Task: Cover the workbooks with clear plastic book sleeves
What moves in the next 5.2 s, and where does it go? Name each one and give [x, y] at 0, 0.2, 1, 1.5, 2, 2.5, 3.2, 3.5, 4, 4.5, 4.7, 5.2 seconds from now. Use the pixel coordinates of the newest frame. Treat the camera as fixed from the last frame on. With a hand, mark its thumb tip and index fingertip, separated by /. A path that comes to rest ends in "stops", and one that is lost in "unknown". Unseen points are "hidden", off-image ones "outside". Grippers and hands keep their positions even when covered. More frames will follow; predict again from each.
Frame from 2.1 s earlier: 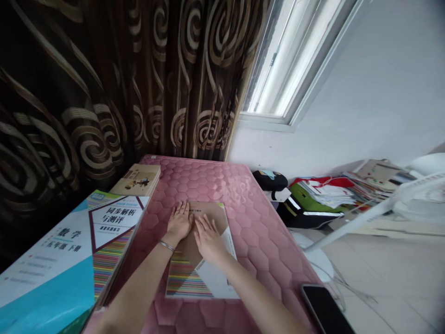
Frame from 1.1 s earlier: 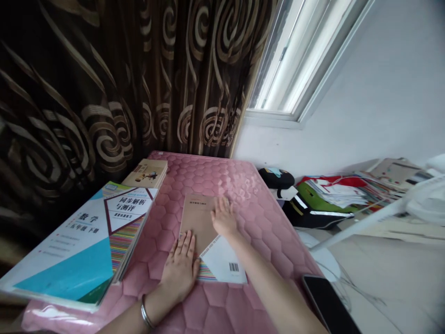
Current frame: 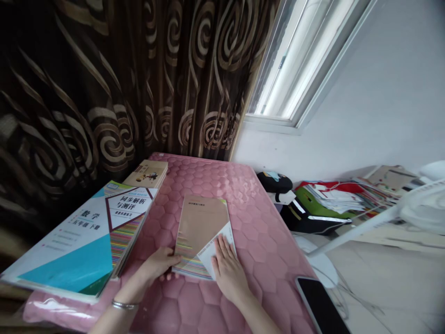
white and tan Chinese workbook: [204, 236] [205, 229] [208, 234] [210, 232] [209, 233] [207, 235] [210, 236] [210, 236] [208, 231] [207, 232] [206, 232] [207, 216]
left hand: [184, 256]/[179, 264] [191, 235]/[189, 242] [241, 261]/[231, 255] [200, 228]/[198, 215] [201, 204]/[196, 196] [194, 204]/[192, 195] [215, 222]/[212, 210] [197, 242]/[195, 225] [195, 243]/[195, 225] [202, 267]/[206, 244] [203, 276]/[211, 251] [201, 248]/[207, 232]
right hand: [212, 257]/[214, 239] [206, 247]/[204, 232] unknown

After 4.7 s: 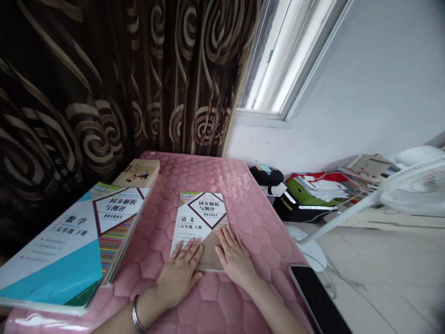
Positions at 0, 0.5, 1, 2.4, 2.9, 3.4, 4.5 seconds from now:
white and tan Chinese workbook: [202, 229] [202, 213] [203, 214] [203, 215] [203, 215] [203, 214] [201, 217]
left hand: [200, 273]/[207, 248] [196, 246]/[202, 229] [193, 246]/[198, 235] [173, 241]/[181, 235] [177, 244]/[181, 237] [181, 243]/[184, 240] [198, 248]/[204, 244]
right hand: [217, 246]/[218, 229] [217, 228]/[217, 215] [195, 248]/[199, 228] [233, 247]/[225, 240] [229, 249]/[225, 241] [219, 247]/[214, 242] unknown

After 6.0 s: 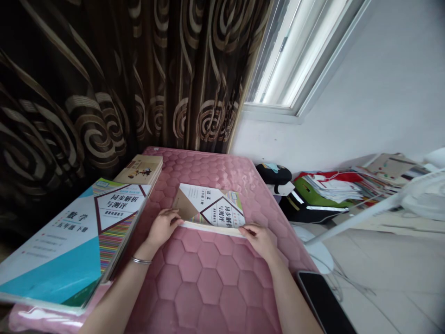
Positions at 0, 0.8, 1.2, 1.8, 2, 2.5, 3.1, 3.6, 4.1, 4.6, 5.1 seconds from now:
left hand: [181, 219]/[181, 219] [174, 224]/[177, 217] [168, 222]/[175, 218] [170, 219]/[176, 219] [170, 220]/[175, 220] [236, 236]/[237, 233] [235, 231]/[238, 232] [235, 231]/[237, 232] [230, 235]/[236, 234] [180, 227]/[182, 222] [179, 226]/[181, 221]
right hand: [241, 227]/[241, 233] [240, 239]/[239, 232] [247, 235]/[242, 232] [251, 229]/[246, 230] [251, 233]/[247, 231] [257, 234]/[254, 241] [254, 234]/[251, 242] [253, 236]/[252, 239] [247, 237]/[245, 240] [211, 232]/[216, 234] [214, 232]/[216, 230]

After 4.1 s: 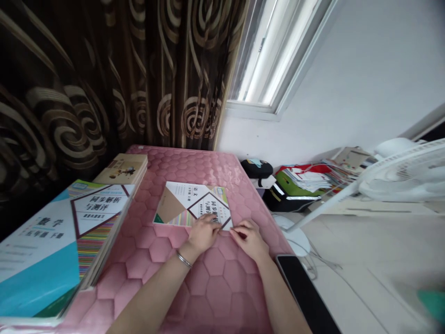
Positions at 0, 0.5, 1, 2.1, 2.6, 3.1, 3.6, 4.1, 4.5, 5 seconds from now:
left hand: [218, 230]/[223, 228] [168, 225]/[171, 220] [168, 225]/[170, 219] [153, 225]/[164, 224] [192, 227]/[194, 228] [170, 214]/[176, 214] [175, 202]/[178, 199] [169, 222]/[174, 220] [187, 234]/[191, 233] [185, 238]/[186, 233]
right hand: [234, 230]/[232, 233] [199, 228]/[204, 230] [203, 227]/[204, 225] [236, 230]/[228, 227] [211, 200]/[209, 199] [217, 201]/[217, 201] [221, 217]/[219, 212] [221, 218]/[218, 213] [217, 222]/[214, 219] [202, 239]/[200, 233]

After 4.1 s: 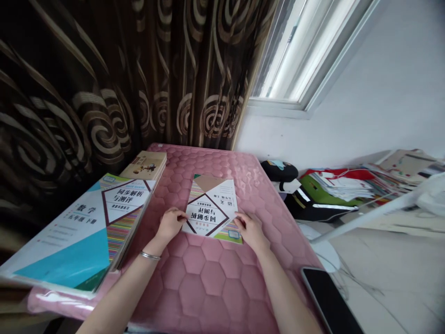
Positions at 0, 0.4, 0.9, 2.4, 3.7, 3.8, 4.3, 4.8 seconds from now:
left hand: [184, 218]/[189, 217] [202, 231]/[206, 231] [200, 235]/[201, 231] [185, 231]/[189, 230] [183, 202]/[184, 199] [192, 213]/[193, 210] [194, 224]/[200, 218] [203, 225]/[206, 224]
right hand: [237, 219]/[234, 214] [233, 222]/[230, 220] [217, 239]/[215, 232] [240, 239]/[236, 237] [217, 235]/[213, 229] [228, 231]/[223, 224] [234, 230]/[231, 224] [214, 225]/[223, 218]

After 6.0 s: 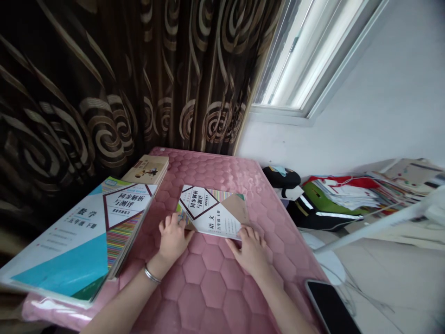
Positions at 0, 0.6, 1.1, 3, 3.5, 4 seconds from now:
white and tan Chinese workbook: [212, 211] [212, 210] [212, 212] [221, 214] [154, 212] [90, 243]
left hand: [191, 230]/[186, 224] [179, 226]/[180, 227] [175, 226]/[178, 227] [188, 201]/[190, 206] [117, 193]/[119, 201] [44, 233]/[51, 234]
right hand: [228, 238]/[235, 231] [244, 239]/[238, 235] [232, 211]/[229, 207] [246, 218]/[238, 218] [193, 217]/[193, 218] [110, 246]/[116, 247]

